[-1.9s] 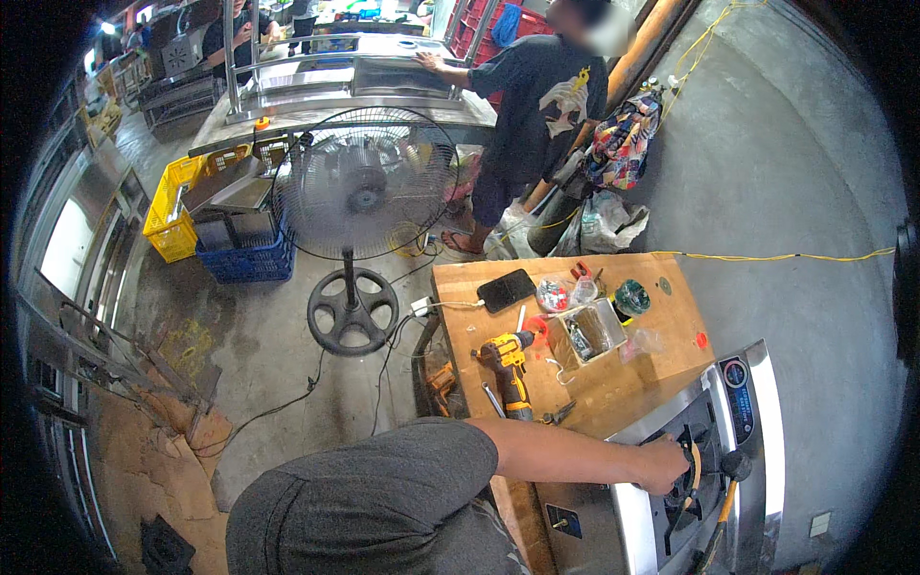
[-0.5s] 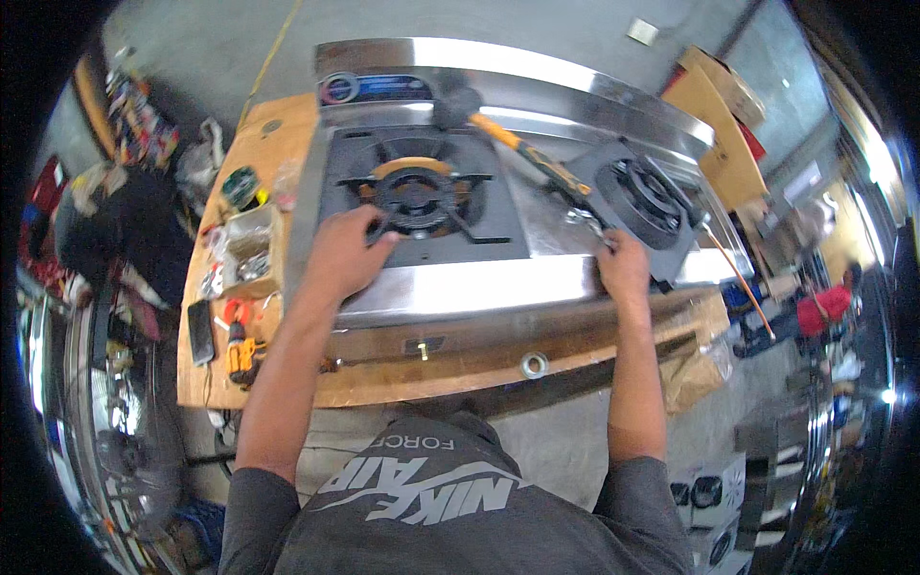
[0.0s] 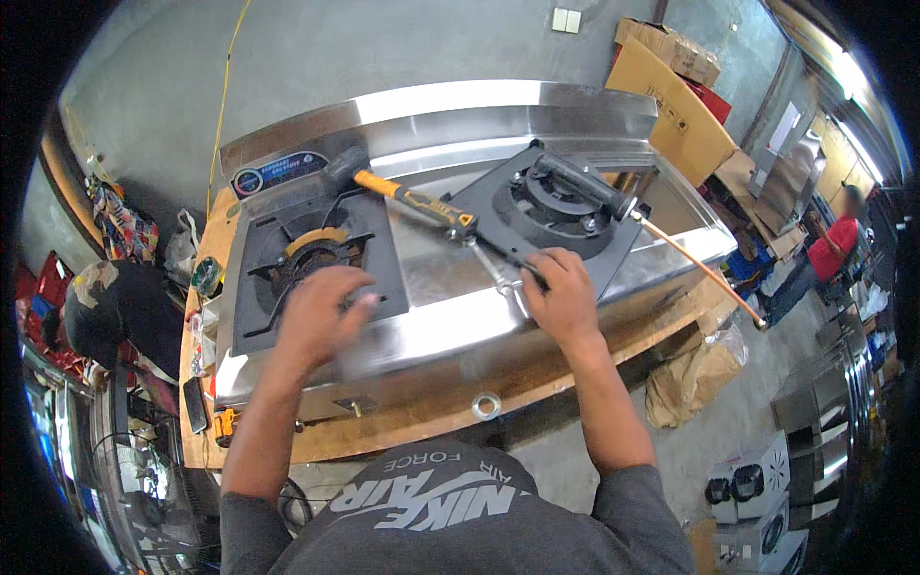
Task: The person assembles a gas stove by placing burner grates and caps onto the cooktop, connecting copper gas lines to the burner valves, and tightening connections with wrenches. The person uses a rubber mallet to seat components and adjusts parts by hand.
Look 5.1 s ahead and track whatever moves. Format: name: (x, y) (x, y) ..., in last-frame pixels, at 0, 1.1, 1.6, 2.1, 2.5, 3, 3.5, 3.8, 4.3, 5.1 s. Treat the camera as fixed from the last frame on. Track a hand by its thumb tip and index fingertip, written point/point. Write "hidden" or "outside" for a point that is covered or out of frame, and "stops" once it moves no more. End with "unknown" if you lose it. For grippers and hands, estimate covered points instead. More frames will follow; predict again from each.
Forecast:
black square burner assembly with copper gas pipe: (553, 213) (550, 223) (545, 225) (545, 230) (546, 227) (562, 221) (575, 214) (581, 206) (580, 204) (565, 210)
left hand: (370, 301)/(363, 282) (454, 223)/(442, 215) (615, 200)/(615, 189) (624, 208)/(623, 203) (617, 210)/(619, 201) (621, 224)/(615, 203) (622, 244)/(613, 226) (621, 254)/(611, 237) (634, 274)/(634, 263) (645, 271)/(636, 269)
right hand: (527, 273)/(531, 259) (640, 305)/(639, 292) (632, 224)/(637, 228) (639, 235)/(648, 237) (636, 238)/(643, 234) (642, 244)/(645, 240) (650, 257)/(642, 255) (650, 258)/(645, 248) (657, 261)/(649, 253) (660, 259)/(648, 263)

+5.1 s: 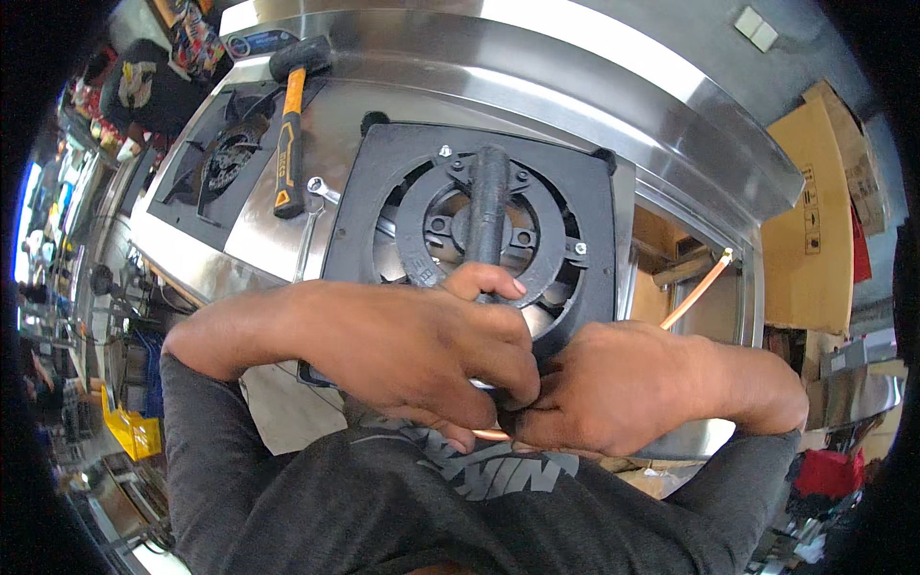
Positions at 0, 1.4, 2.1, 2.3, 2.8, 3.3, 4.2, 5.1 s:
left hand: (452, 456)/(466, 432) (488, 424)/(507, 410) (481, 443)/(500, 417) (483, 375)/(538, 307) (461, 396)/(501, 367) (474, 376)/(514, 299) (459, 382)/(512, 314) (477, 389)/(523, 316)
right hand: (555, 440)/(540, 424) (572, 408)/(574, 390) (570, 420)/(574, 386) (631, 283)/(640, 213) (583, 385)/(612, 354) (479, 370)/(524, 402) (442, 380)/(495, 419) (473, 379)/(510, 420)

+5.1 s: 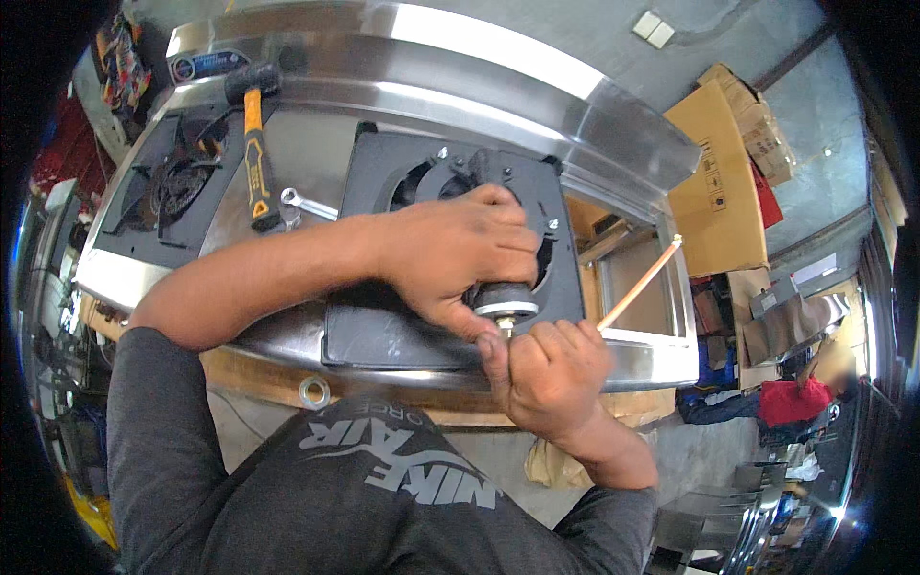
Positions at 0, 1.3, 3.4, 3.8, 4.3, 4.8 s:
black square burner assembly with copper gas pipe: (453, 244) (480, 246) (690, 213) (630, 224) (645, 244) (679, 210)
left hand: (487, 349)/(510, 280) (480, 354)/(516, 293) (652, 172)/(618, 153) (602, 138)/(596, 148) (616, 155)/(610, 169) (715, 108)/(694, 108)
right hand: (482, 342)/(523, 368) (494, 352)/(554, 369) (728, 262)/(763, 226) (683, 238)/(706, 203) (660, 254)/(661, 232) (690, 234)/(696, 234)

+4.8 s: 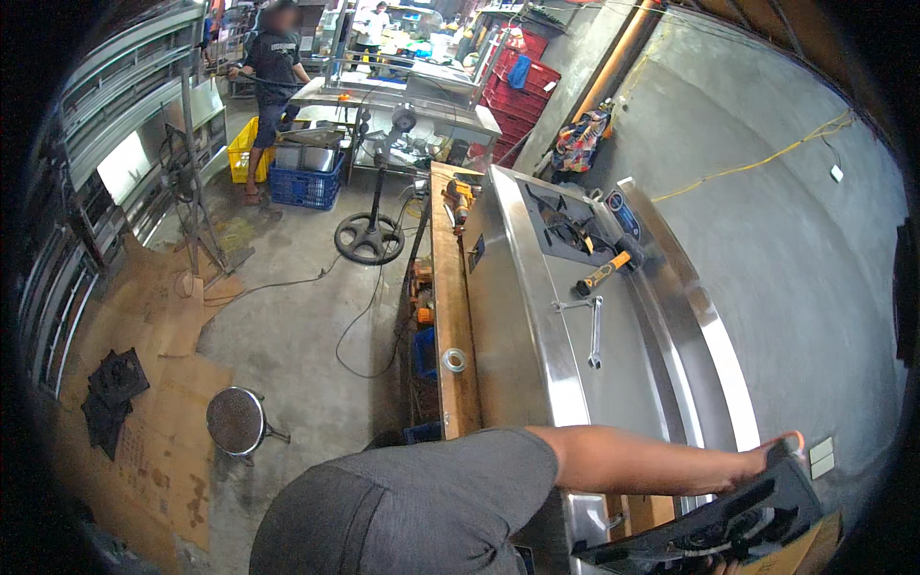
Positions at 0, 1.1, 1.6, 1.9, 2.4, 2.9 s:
black square burner assembly with copper gas pipe: (719, 529) (687, 519) (638, 532) stops
left hand: (795, 454)/(786, 470) (757, 477)/(743, 485) (697, 515)/(687, 509) (697, 537)/(704, 534) (670, 512)/(680, 507) (690, 492)/(697, 491)
right hand: (707, 554)/(711, 561) (652, 555)/(661, 558) (628, 529)/(624, 533) (630, 531)/(631, 530) (628, 558)/(639, 567) (652, 573)/outside

